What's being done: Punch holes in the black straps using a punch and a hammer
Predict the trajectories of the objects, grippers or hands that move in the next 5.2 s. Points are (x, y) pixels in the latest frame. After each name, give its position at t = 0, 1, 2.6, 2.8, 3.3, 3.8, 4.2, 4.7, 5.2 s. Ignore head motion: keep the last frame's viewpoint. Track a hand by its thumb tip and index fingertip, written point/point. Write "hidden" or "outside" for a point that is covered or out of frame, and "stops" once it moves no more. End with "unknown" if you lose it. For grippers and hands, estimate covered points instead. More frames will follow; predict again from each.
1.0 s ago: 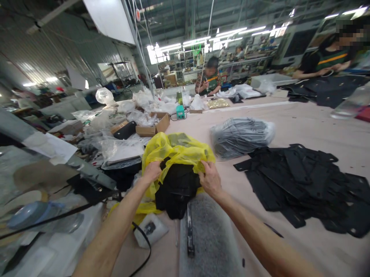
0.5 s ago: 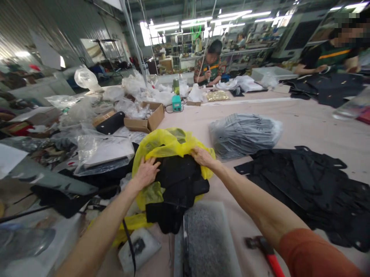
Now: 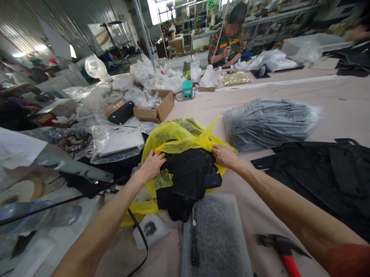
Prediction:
metal hole punch: (194, 239) (194, 239) (218, 254) (225, 264) (221, 260) outside outside outside hidden
black strap piece: hidden hidden (192, 212) (192, 213) (190, 212) (190, 212) (186, 209) (176, 223) (195, 246)
black strap piece: hidden hidden hidden hidden hidden hidden hidden (174, 231) (192, 251)
right hand: (213, 154)/(212, 154) (219, 217)/(214, 207) (218, 251)/(215, 237) (222, 255)/(218, 239) (223, 262)/(218, 246) (212, 254)/(214, 243) (195, 224)/(197, 213) (202, 233)/(195, 228) (203, 273)/(205, 255)

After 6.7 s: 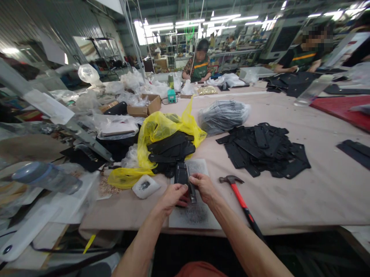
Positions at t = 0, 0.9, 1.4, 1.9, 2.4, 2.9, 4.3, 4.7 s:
metal hole punch: (191, 185) (186, 188) (188, 195) (189, 194) (191, 200) (189, 198) hidden hidden
left hand: (189, 185)/(189, 191) (188, 194)/(191, 191) (190, 201)/(194, 197) (191, 199)/(194, 196) (199, 202)/(194, 197) (192, 199)/(193, 199) unknown
right hand: (189, 179)/(190, 180) (189, 184)/(186, 181) (187, 185)/(186, 183) (188, 184)/(189, 183) (186, 183)/(190, 186) (185, 182)/(183, 185) unknown

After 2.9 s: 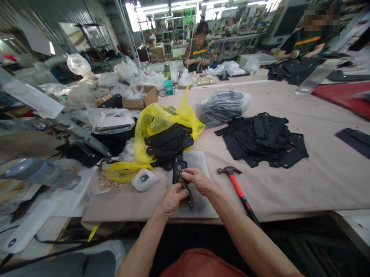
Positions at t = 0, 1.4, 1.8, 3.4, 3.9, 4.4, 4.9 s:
metal hole punch: (186, 189) hidden hidden hidden hidden (174, 174) (175, 175)
black strap piece: (180, 172) hidden hidden (204, 185) (204, 185) (201, 187) (199, 184)

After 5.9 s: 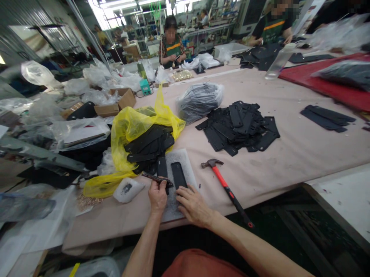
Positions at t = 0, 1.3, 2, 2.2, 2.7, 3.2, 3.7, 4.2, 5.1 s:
metal hole punch: (157, 178) (157, 178) (157, 174) (162, 164) (168, 160) (171, 159) (171, 160) (178, 160) (175, 160)
left hand: (164, 180)/(165, 179) (164, 180)/(164, 179) (165, 176)/(164, 174) (170, 168)/(169, 166) (176, 162)/(177, 161) (178, 162)/(179, 161) (178, 163)/(180, 161) (181, 163)/(183, 161) (180, 163)/(183, 161)
right hand: (179, 207)/(174, 198) (186, 182)/(187, 173) (183, 185)/(183, 171) (183, 187)/(183, 173) (183, 187)/(184, 172) (183, 187)/(184, 172) (183, 187)/(184, 172) (183, 187)/(184, 172) (186, 188)/(185, 173)

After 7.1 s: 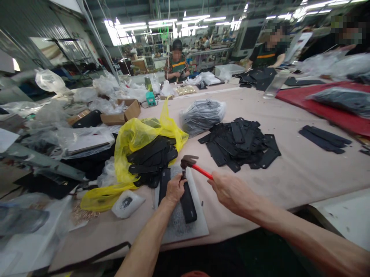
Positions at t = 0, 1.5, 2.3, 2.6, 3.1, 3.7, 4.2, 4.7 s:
metal hole punch: (184, 175) (166, 173) (166, 175) (166, 174) (166, 175) (167, 174) (167, 172) (172, 172)
red and black claw hammer: (213, 178) (219, 194) stops
black strap piece: (188, 202) (186, 199) (194, 196) (190, 193) (190, 192) (182, 174) stops
left hand: (183, 179)/(185, 178) (174, 178)/(175, 177) (173, 179)/(174, 178) (173, 179)/(174, 178) (173, 179)/(174, 178) (174, 179)/(175, 177) (176, 176)/(178, 174) (180, 176)/(181, 175)
right hand: (213, 173)/(221, 181) (191, 208)/(180, 198) (195, 198)/(201, 181) (190, 189)/(189, 178) (193, 210)/(189, 189) (185, 190)/(185, 175) stops

